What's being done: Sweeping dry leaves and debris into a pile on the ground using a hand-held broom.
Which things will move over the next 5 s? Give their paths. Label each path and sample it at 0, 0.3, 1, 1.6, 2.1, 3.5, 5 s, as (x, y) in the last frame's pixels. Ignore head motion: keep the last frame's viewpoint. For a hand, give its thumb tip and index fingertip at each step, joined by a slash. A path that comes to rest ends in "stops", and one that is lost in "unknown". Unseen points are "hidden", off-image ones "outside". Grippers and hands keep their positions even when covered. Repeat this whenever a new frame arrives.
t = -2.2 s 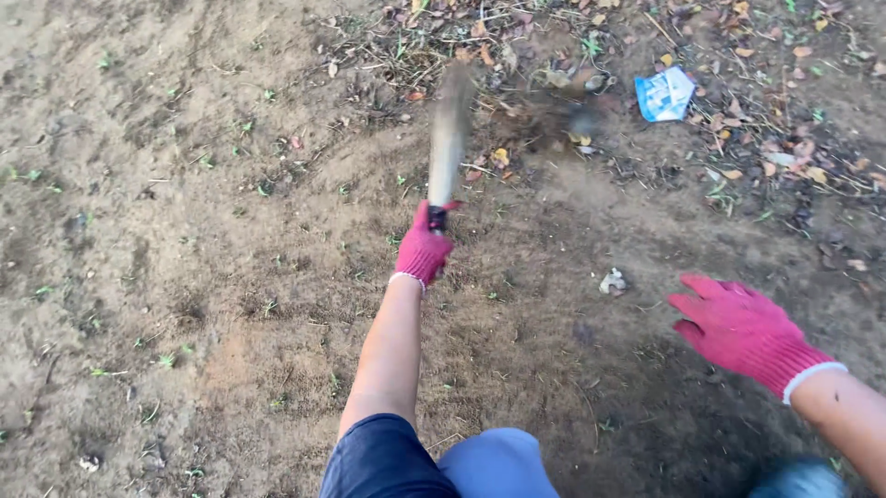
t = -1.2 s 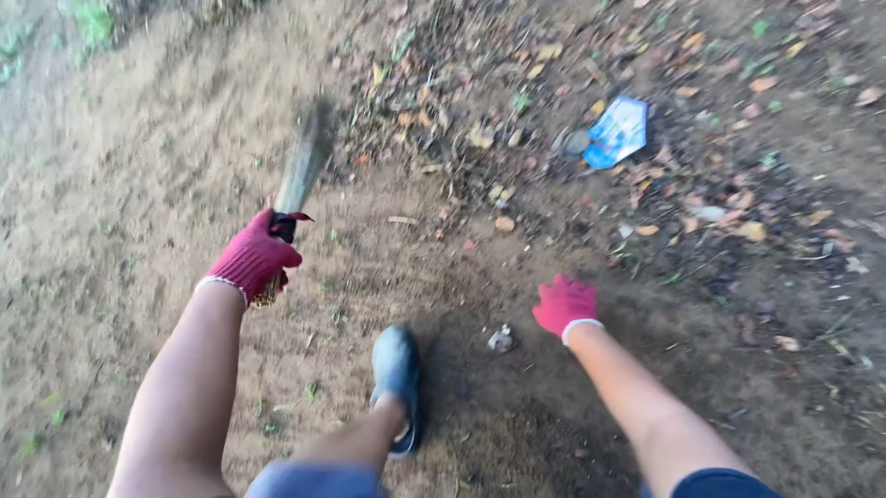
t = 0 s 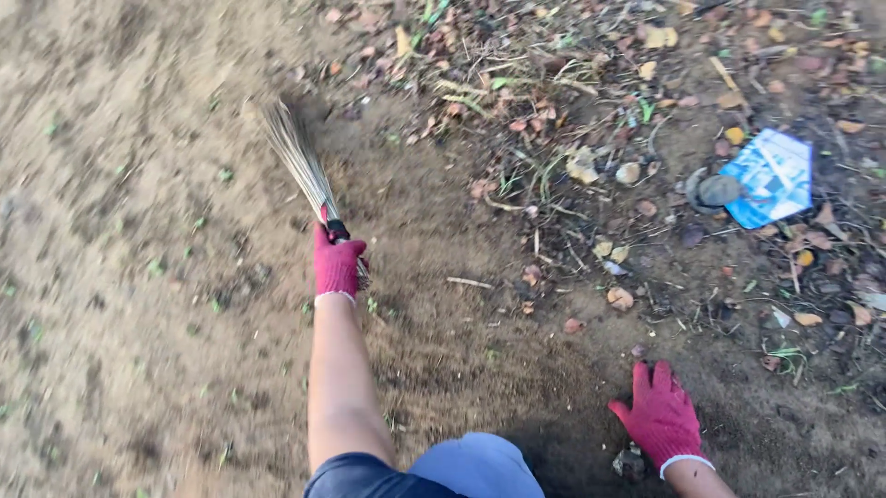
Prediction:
hand-held stick broom: (316, 190) (508, 124) (821, 423) outside outside (692, 214) (592, 336)
pile of dry leaves and twigs: (540, 111) (580, 99) (613, 94) (613, 94) (613, 94) (608, 114) (728, 138)
long green grass blade: (435, 14) (502, 7) (499, 16) stops
left hand: (371, 247)/(329, 212) (471, 224)/(457, 175) (691, 396)/(726, 375) (835, 436)/(863, 404) outside (623, 308)/(605, 269) (634, 413)/(611, 389)
right hand: (612, 403)/(641, 364) (616, 404)/(645, 364) (628, 414)/(653, 378) (754, 443)/(800, 432) (758, 424)/(793, 412) (773, 413)/(827, 397) (776, 402)/(831, 396)

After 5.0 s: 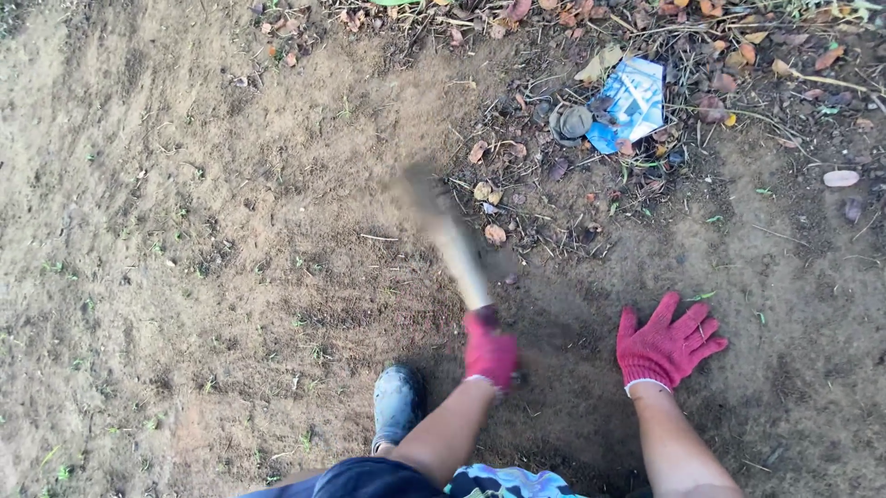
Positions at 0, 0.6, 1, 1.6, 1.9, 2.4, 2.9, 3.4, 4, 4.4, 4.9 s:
hand-held stick broom: (462, 266) (549, 209) (542, 219) (691, 161) (773, 232) outside outside outside (472, 4) (360, 51) (298, 31)
blue and white wrapper: (627, 104) (653, 99) (633, 33) stops
round grey piece of debris: (572, 123) (608, 119) (592, 75) stops
pile of dry leaves and twigs: (609, 69) (612, 45) (622, 26) outside outside outside outside outside outside outside outside
long green grass blade: (396, 3) (396, 3) (396, 3) (396, 3) (396, 3) (396, 3) (396, 3) (396, 3) (396, 3) (396, 3) outside
left hand: (499, 330)/(482, 311) (538, 303)/(516, 266) (488, 257)/(473, 239) (629, 253)/(608, 226) (695, 275)/(677, 239) outside outside (769, 175)/(740, 150) (439, 85)/(431, 79) (372, 108)/(368, 110) (321, 81)/(311, 82)
right hand: (628, 311)/(675, 301) (627, 315)/(677, 299) (630, 322)/(673, 302) (762, 388)/(777, 355) (866, 399)/outside (867, 384)/outside (880, 390)/outside (871, 384)/outside (782, 264)/(825, 249) (546, 186)/(581, 154) (550, 189)/(585, 164)

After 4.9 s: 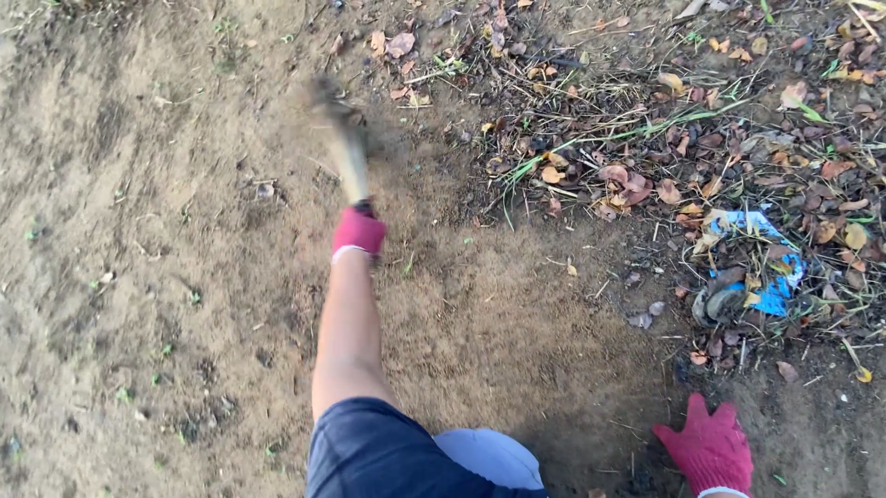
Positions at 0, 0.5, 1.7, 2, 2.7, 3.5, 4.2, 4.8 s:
hand-held stick broom: (352, 166) (434, 96) (474, 117) (548, 146) (478, 277) (750, 280) (758, 229) (792, 231)
blue and white wrapper: (756, 260) (756, 260) (756, 260) (756, 260) (756, 260) (756, 260) (756, 260) (798, 103)
round grey piece of debris: (720, 300) (720, 300) (720, 300) (720, 300) (720, 300) (720, 300) (720, 300) (712, 159)
pile of dry leaves and twigs: (706, 173) (721, 182) (766, 169) (766, 175) (764, 181) (826, 216) (822, 207) (854, 178)
long green grass blade: (554, 155) (724, 221) (724, 221) (724, 221) (724, 221) (809, 268) hidden hidden
left hand: (373, 229)/(357, 222) (435, 157)/(421, 148) (482, 187)/(469, 172) (491, 230)/(489, 198) (498, 338)/(487, 323) (659, 375)/(662, 323) (704, 330)/(674, 291) (729, 277)/(677, 262)
right hand: (654, 428)/(693, 402) (655, 430)/(694, 407) (659, 426)/(698, 404) (663, 431)/(701, 411) (673, 444)/(700, 416) (733, 446)/(766, 412) (737, 457)/(770, 415) (797, 483)/(845, 472)

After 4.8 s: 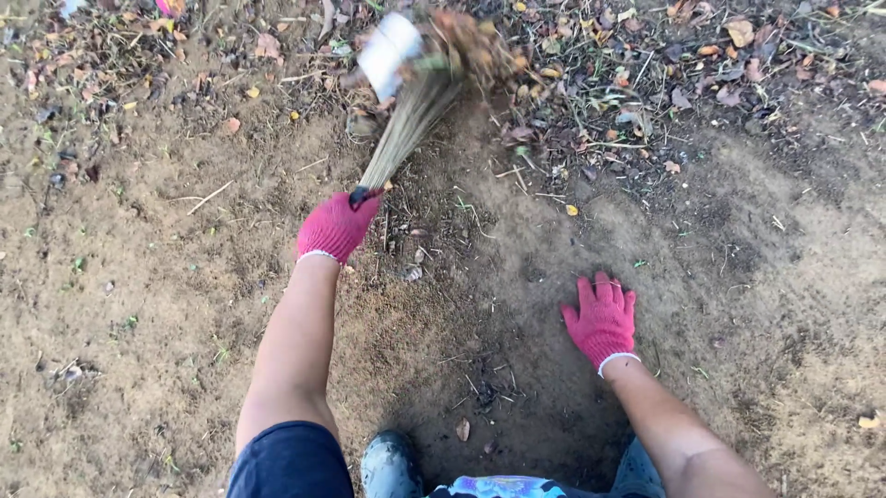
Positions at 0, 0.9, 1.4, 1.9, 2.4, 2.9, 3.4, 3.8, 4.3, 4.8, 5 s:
hand-held stick broom: (395, 149) (549, 180) (627, 153) (683, 114) (453, 298) (458, 238) (296, 138) (280, 178) (189, 159) (252, 80) (194, 49)
pile of dry leaves and twigs: (512, 69) (519, 22) (543, 7) outside (474, 47) (474, 47) (474, 47) (474, 47) (474, 47) (461, 35) (461, 31)
left hand: (377, 206)/(354, 216) (523, 229)/(503, 231) (618, 204)/(583, 210) (659, 182)/(619, 186) (516, 346)/(509, 346) (515, 280)/(494, 270) (325, 219)/(282, 183) (311, 221)/(291, 204) (212, 208)/(189, 197) (249, 143)/(229, 114) (221, 103)/(205, 82)
right hand: (563, 306)/(583, 275) (586, 294)/(601, 273) (710, 335)/(708, 303) (653, 307)/(666, 260) (641, 302)/(660, 259) (625, 269)/(643, 240) (597, 222)/(601, 193) (519, 226)/(517, 192) (438, 233)/(451, 195) (442, 232)/(454, 192) (440, 232)/(452, 186)

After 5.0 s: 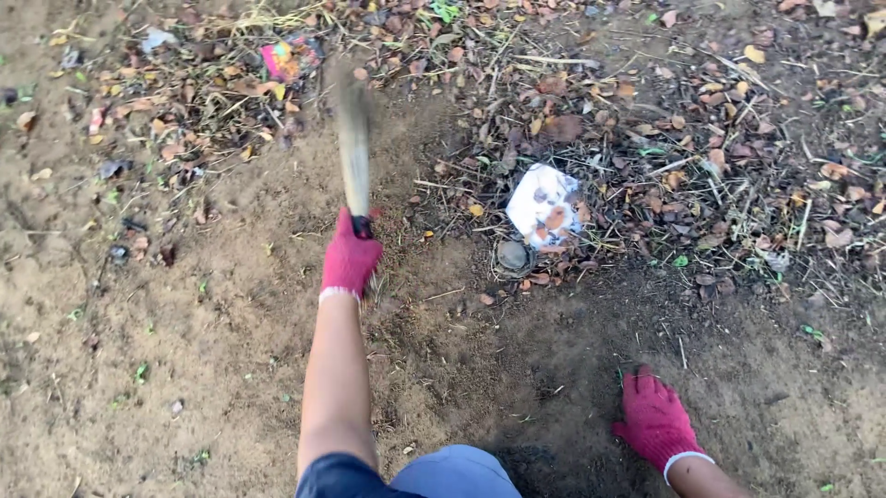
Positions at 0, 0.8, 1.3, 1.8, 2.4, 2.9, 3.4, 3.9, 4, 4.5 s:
hand-held stick broom: (356, 177) (551, 174) (479, 262) (507, 187) (500, 209) (599, 252) outside (885, 300) outside outside
blue and white wrapper: (545, 206) (570, 211) (647, 269) stops
pile of dry leaves and twigs: (609, 159) (634, 165) (640, 173) (682, 171) (680, 194) (730, 209) (730, 209) (695, 202) (694, 190) (650, 177)
left hand: (376, 242)/(356, 210) (506, 236)/(511, 197) (469, 334)/(462, 287) (464, 258)/(469, 205) (466, 296)/(472, 236) (599, 378)/(568, 304) (577, 418)/(566, 362) (563, 390)/(557, 347) (547, 385)/(539, 345) (516, 373)/(505, 339)
right hand: (616, 431)/(629, 373) (620, 429)/(633, 373) (623, 431)/(636, 377) (623, 421)/(634, 372) (635, 400)/(639, 376) (618, 379)/(604, 348) (835, 404)/(867, 370) outside outside outside

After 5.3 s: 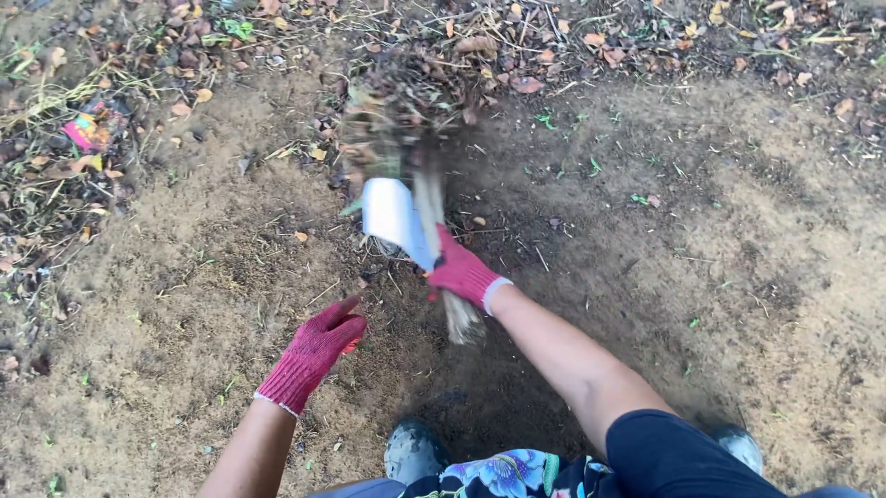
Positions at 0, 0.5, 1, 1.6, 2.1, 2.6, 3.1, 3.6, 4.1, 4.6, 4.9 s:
hand-held stick broom: (433, 228) (524, 155) (692, 123) (581, 78) (505, 156) (233, 161) (289, 109) (315, 279) (269, 214) (246, 177) (228, 162)
blue and white wrapper: (393, 217) (280, 260) (280, 260) (280, 260) (280, 260) (280, 260) (280, 260) (262, 266) (168, 209) stops
pile of dry leaves and twigs: (401, 111) (218, 153) (289, 102) (296, 123) (299, 138) (226, 143) (231, 125) (173, 141) (93, 119) (95, 111) (107, 118)
pink multicoloured wrapper: (90, 130) (90, 130) (90, 130) (90, 130) (90, 130) (90, 130) (74, 117) (22, 104) hidden hidden hidden
left hand: (365, 321)/(359, 297) (437, 260)/(440, 244) (425, 252)/(409, 237) (528, 227)/(507, 228) (520, 218)/(485, 211) (296, 186)/(298, 212) (293, 143)/(282, 171) (270, 311)/(255, 318) (250, 268)/(244, 266) (237, 221)/(235, 238) (239, 225)/(250, 223)
right hand: (436, 282)/(442, 220) (580, 203)/(554, 167) (671, 182)/(684, 154) (582, 135)/(581, 89) (559, 97)/(550, 105) (552, 127)/(558, 116) (586, 165)/(593, 154) (497, 221)/(495, 201) (463, 253)/(484, 234) (442, 261)/(459, 224) (448, 257)/(461, 223)

